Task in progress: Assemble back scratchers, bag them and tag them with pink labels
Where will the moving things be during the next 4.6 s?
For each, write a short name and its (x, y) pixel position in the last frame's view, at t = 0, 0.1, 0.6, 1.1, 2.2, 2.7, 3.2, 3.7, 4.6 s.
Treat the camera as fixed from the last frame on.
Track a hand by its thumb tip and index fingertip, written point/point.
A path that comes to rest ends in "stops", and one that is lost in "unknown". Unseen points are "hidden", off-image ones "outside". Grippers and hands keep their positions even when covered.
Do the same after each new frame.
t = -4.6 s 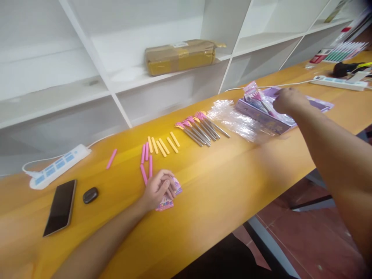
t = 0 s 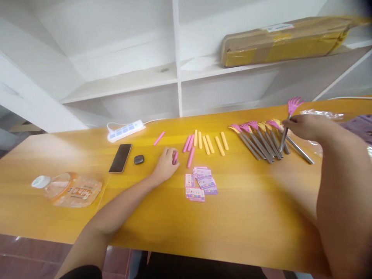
telescopic back scratcher with pink claw: (288, 122) (289, 119) (222, 156) (224, 161) (225, 162) (211, 167) (212, 156) (208, 161) (201, 124)
pink handle sleeve: (175, 157) (178, 156) (186, 161) (195, 168) (190, 166) (190, 168) (190, 160) (191, 164) (174, 131)
left hand: (175, 161)/(178, 154) (176, 161)/(177, 151) (189, 166)/(193, 164) (193, 172)/(193, 168) (191, 170)/(190, 165) (191, 171)/(191, 166) (189, 163)/(188, 166) (190, 167)/(192, 165) (175, 136)/(177, 133)

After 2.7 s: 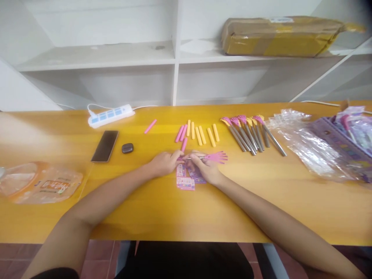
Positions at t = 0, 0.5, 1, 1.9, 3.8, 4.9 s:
telescopic back scratcher with pink claw: (203, 157) (205, 147) (200, 152) (206, 109) (236, 84) (196, 121)
pink handle sleeve: (180, 159) (179, 151) (180, 155) (168, 119) (141, 104) (167, 127)
left hand: (183, 162)/(182, 157) (181, 154)/(180, 156) (182, 157)/(184, 155) (176, 121)/(176, 119) (131, 103)/(140, 106) (167, 127)/(163, 133)
right hand: (191, 154)/(186, 163) (217, 140)/(209, 146) (204, 149)/(197, 152) (214, 104)/(209, 111) (307, 74)/(305, 76) (207, 124)/(204, 122)

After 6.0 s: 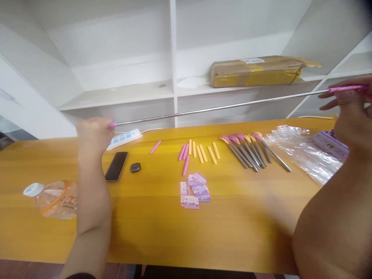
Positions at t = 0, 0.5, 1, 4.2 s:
telescopic back scratcher with pink claw: (227, 107) (232, 103) (196, 130) (218, 115)
pink handle sleeve: (111, 126) (112, 125) (165, 140) (158, 140)
left hand: (110, 123)/(103, 133) (112, 125)/(104, 135) (157, 135)/(152, 146) (155, 142)/(154, 150)

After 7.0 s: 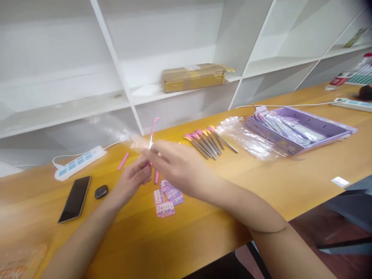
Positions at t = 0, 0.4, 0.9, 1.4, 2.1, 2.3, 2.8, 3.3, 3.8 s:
telescopic back scratcher with pink claw: (143, 144) (144, 141) (193, 105) (163, 165) (158, 161) (156, 163) (151, 164) (126, 158) (105, 158)
pink handle sleeve: (136, 157) (143, 154) (168, 130) hidden hidden hidden hidden (155, 159) (136, 161)
long clear plastic bag: (119, 132) (83, 142) (54, 150) (36, 163) (53, 161) (58, 161) (77, 155) (60, 152) (82, 155)
right hand: (156, 156)/(149, 156) (153, 146)/(155, 149) (179, 112)/(171, 117) (181, 170)/(167, 168) (170, 159)/(153, 152) (167, 162)/(151, 147) (158, 166)/(149, 132) (166, 162)/(178, 171) (156, 169)/(151, 160)

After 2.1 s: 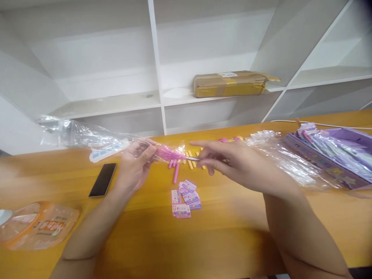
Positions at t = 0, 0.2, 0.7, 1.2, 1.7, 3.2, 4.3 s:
telescopic back scratcher with pink claw: (191, 159) (189, 160) (184, 160) (161, 150) (144, 147) (149, 140) (159, 143)
pink handle sleeve: hidden hidden hidden (186, 157) (170, 154) (160, 153) (172, 157)
long clear plastic bag: (110, 140) (113, 141) (125, 139) (115, 134) (128, 141) (149, 142) (158, 143)
left hand: (157, 145)/(152, 146) (156, 145)/(151, 145) (169, 153)/(167, 148) (148, 140)/(144, 139) (164, 149)/(164, 149) (167, 148)/(164, 146) (185, 179)/(181, 164)
right hand: (204, 158)/(187, 149) (201, 161)/(185, 144) (191, 163)/(185, 130) (197, 161)/(206, 173) (188, 165)/(182, 157) (191, 175)/(182, 168) (187, 166)/(187, 164)

